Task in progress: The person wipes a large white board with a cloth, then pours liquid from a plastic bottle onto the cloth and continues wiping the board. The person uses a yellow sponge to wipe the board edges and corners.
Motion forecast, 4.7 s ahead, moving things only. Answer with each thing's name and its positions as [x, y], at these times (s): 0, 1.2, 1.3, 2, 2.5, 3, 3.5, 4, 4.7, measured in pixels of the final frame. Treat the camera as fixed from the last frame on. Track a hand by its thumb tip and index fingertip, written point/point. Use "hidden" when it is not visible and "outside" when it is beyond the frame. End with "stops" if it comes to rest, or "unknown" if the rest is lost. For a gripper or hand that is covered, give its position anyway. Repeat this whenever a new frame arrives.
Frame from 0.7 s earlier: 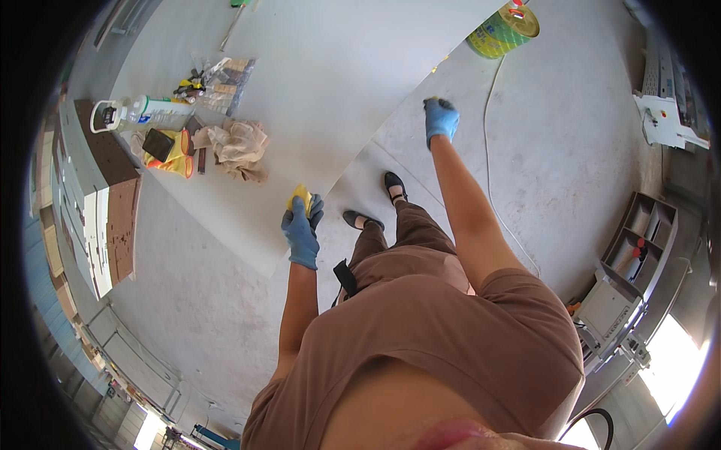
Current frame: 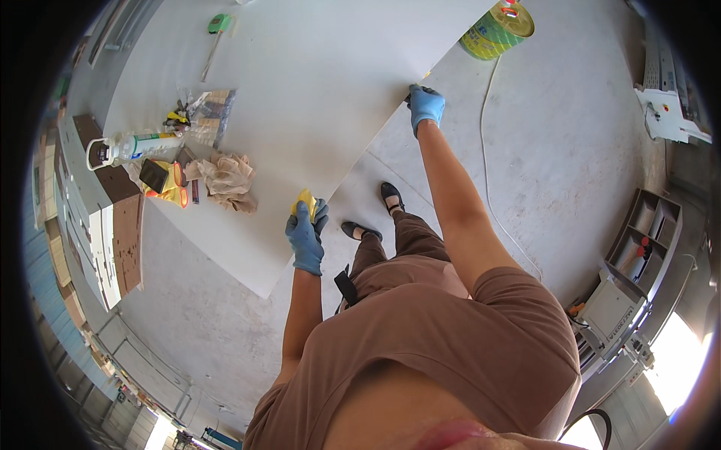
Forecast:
yellow sponge: [305, 204] [323, 181] [326, 173] [330, 141] [345, 112] [383, 98] [395, 73] [403, 49] [417, 13]
small black scraper: [413, 96] [428, 99] [429, 96] [426, 89] [430, 92] [413, 96] [416, 98] [418, 55] [435, 26]
left hand: [301, 201]/[311, 199] [319, 179]/[329, 178] [325, 169]/[334, 168] [326, 136]/[337, 139] [342, 106]/[353, 111] [382, 93]/[388, 99] [395, 69]/[399, 75] [404, 44]/[411, 53] [428, 12]/[432, 14]
right hand: [411, 85]/[409, 89] [434, 92]/[432, 92] [435, 88]/[433, 88] [431, 72]/[423, 76] [438, 83]/[432, 85] [411, 82]/[404, 85] [412, 94]/[416, 101] [420, 49]/[418, 42] [430, 32]/[428, 9]

